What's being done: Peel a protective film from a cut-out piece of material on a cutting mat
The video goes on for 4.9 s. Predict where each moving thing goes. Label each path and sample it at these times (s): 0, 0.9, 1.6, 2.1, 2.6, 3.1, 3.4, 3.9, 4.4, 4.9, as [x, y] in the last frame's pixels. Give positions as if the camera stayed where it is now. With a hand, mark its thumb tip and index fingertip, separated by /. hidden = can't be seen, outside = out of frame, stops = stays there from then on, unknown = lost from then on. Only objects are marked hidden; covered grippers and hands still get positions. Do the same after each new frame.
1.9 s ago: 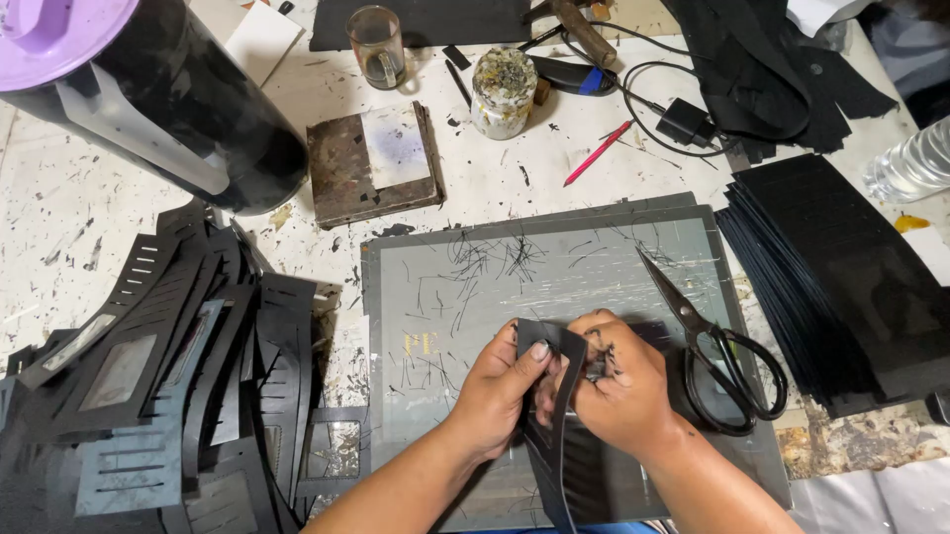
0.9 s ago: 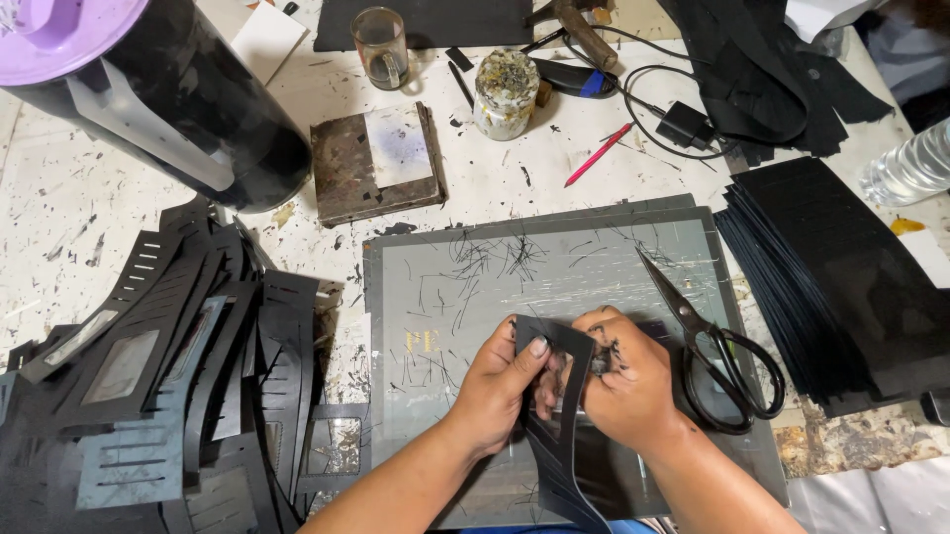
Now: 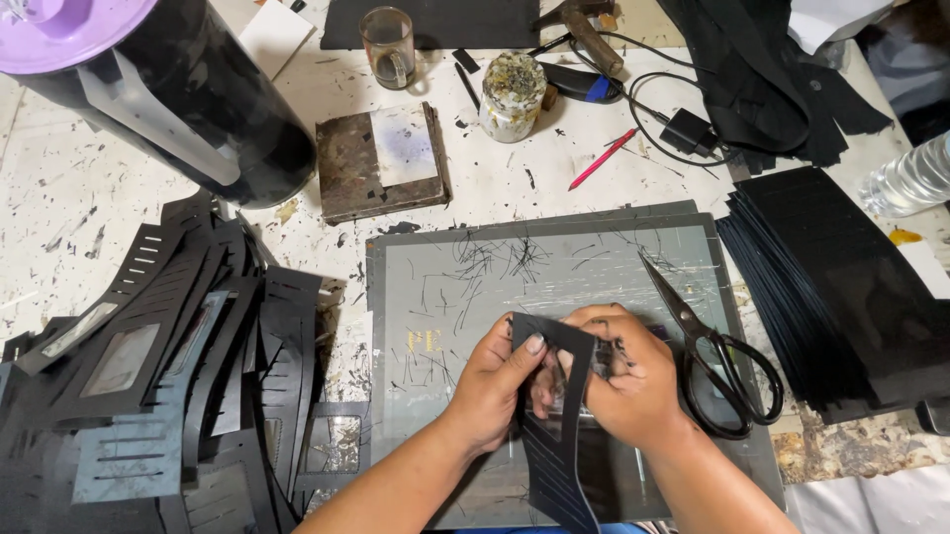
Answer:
black slotted wallet panel with clear window: [554, 414] [540, 415] [543, 402] [513, 411] [544, 411] [553, 415] stops
right hand: [567, 351]/[576, 337] [566, 348]/[585, 347] [584, 335]/[571, 328] [562, 352]/[571, 344] [562, 346]/[582, 351] [573, 353]/[597, 364] [570, 354]/[590, 354] [568, 350]/[601, 366] [564, 353]/[584, 364] [565, 353]/[596, 361]

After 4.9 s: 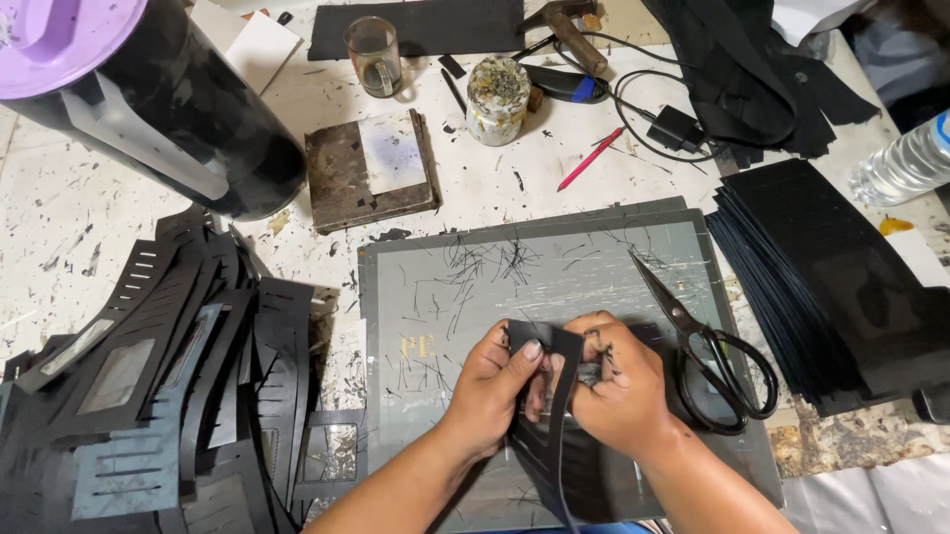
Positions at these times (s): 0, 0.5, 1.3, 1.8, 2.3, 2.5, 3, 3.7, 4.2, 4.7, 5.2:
black slotted wallet panel with clear window: [545, 418] [543, 419] [545, 421] [547, 423] [546, 417] [529, 399] [534, 412] [535, 417] stops
left hand: [539, 346]/[538, 354] [540, 349]/[536, 358] [538, 347]/[537, 355] [543, 349]/[539, 357] [548, 355]/[522, 312] [542, 395]/[553, 346] [528, 345]/[536, 344] [539, 350]/[537, 363] stops

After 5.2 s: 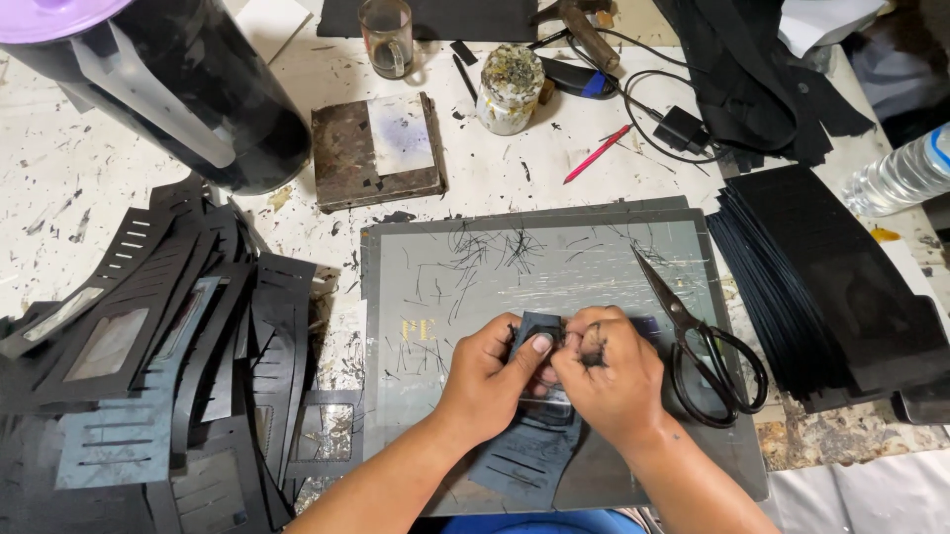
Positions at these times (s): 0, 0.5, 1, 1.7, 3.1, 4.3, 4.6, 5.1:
black slotted wallet panel with clear window: [540, 406] [539, 409] [534, 407] [539, 401] [545, 414] [476, 400] [480, 404] [494, 397]
left hand: [545, 340]/[542, 352] [538, 339]/[537, 352] [537, 337]/[540, 351] [535, 333]/[541, 344] [560, 391]/[563, 347] [502, 322]/[515, 330] [517, 317]/[526, 335] [519, 319]/[525, 330]
right hand: [571, 338]/[590, 349] [570, 340]/[584, 348] [567, 333]/[575, 350] [611, 310]/[617, 320] [587, 369]/[587, 357] [581, 344]/[571, 310] [552, 339]/[552, 306] [569, 319]/[564, 317]

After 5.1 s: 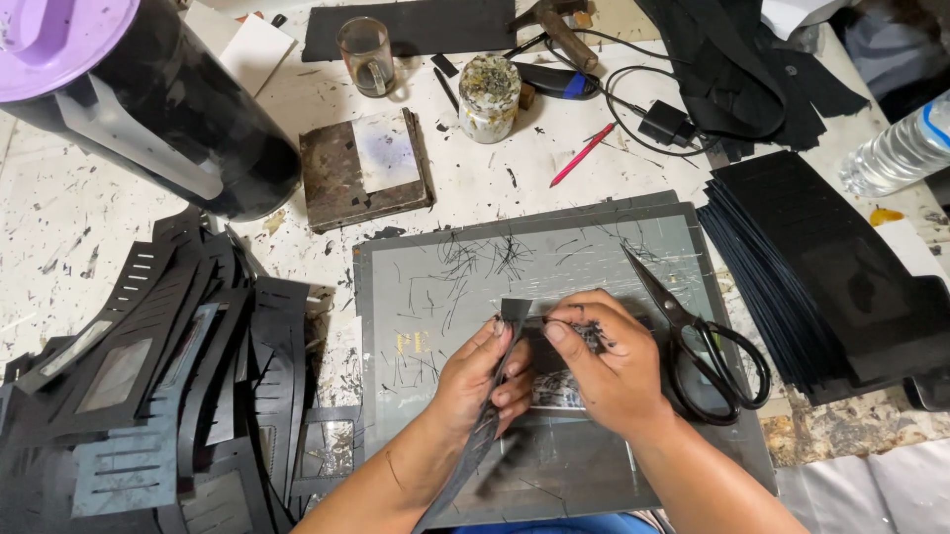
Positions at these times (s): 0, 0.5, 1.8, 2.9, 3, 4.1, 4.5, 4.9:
black slotted wallet panel with clear window: [487, 406] [490, 407] [508, 399] [539, 401] [539, 401] [518, 407] [540, 400] [543, 407]
left hand: [508, 328]/[515, 338] [509, 326]/[512, 339] [517, 331]/[526, 341] [530, 339]/[532, 339] [531, 338]/[536, 346] [524, 329]/[538, 342] [527, 334]/[530, 343] [534, 342]/[511, 308]
right hand: [553, 326]/[550, 323] [578, 325]/[564, 299] [560, 316]/[557, 322] [545, 344]/[564, 349] [548, 348]/[563, 358] [547, 338]/[567, 335] [552, 342]/[562, 349] [549, 342]/[579, 352]

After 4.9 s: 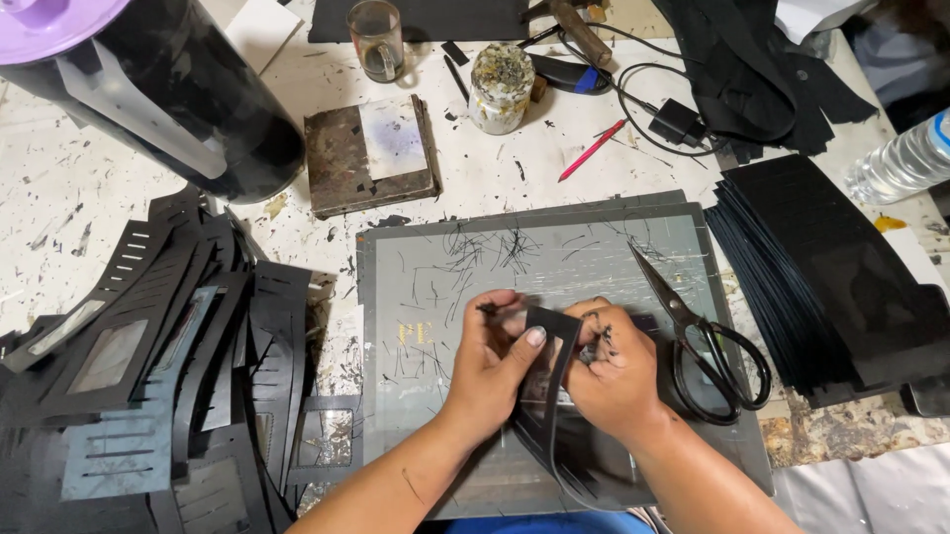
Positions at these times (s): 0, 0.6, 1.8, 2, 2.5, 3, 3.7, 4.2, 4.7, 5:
black slotted wallet panel with clear window: [545, 400] [525, 405] [524, 410] [527, 411] [522, 409] [523, 408] [523, 408] [525, 405] [525, 395] [520, 399]
left hand: [537, 336]/[514, 301] [531, 338]/[524, 354] [533, 342]/[521, 360] [540, 345]/[532, 365] [529, 341]/[528, 357] [528, 342]/[525, 355] [532, 341]/[531, 356] [533, 339]/[532, 353] [525, 331]/[523, 345] [516, 336]/[524, 327]
right hand: [553, 336]/[583, 347] [560, 334]/[579, 347] [553, 334]/[570, 355] [561, 334]/[581, 360] [555, 332]/[573, 352] [553, 331]/[570, 355] [556, 331]/[569, 347] [572, 326]/[586, 342] [594, 313]/[603, 321] [540, 343]/[548, 313]

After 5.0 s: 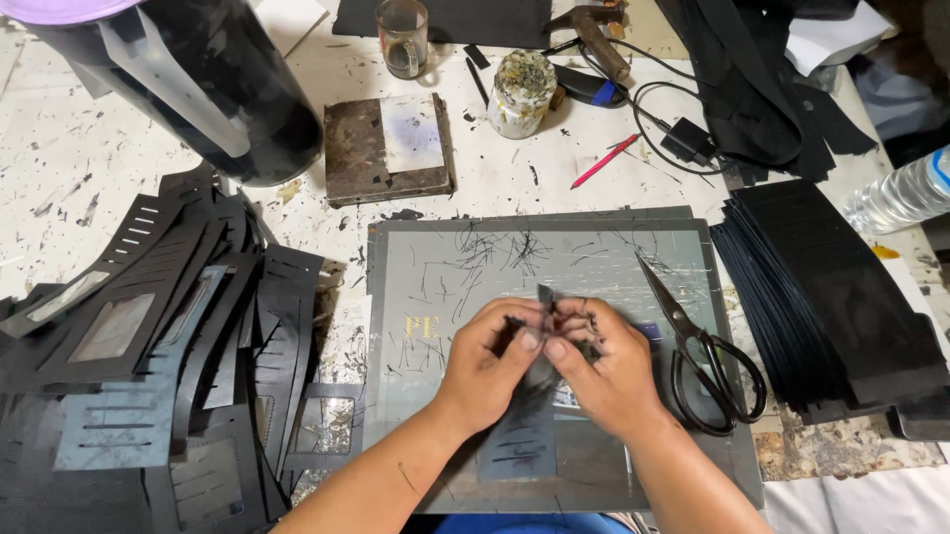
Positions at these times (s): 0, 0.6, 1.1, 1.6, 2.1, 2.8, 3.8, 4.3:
black slotted wallet panel with clear window: [531, 392] [562, 371] [554, 376] [551, 372] [552, 377] [566, 372] [560, 372] [557, 378]
left hand: [534, 329]/[540, 321] [522, 314]/[534, 307] [525, 318]/[536, 332] [484, 302]/[549, 301] [539, 331]/[541, 346] [536, 329]/[543, 329] [534, 334]/[539, 328] [538, 339]/[537, 345]
right hand: [554, 338]/[561, 310] [581, 323]/[563, 318] [572, 331]/[558, 336] [568, 330]/[577, 325] [567, 334]/[559, 288] [596, 321]/[598, 327] [587, 323]/[582, 326] [581, 329]/[573, 334]

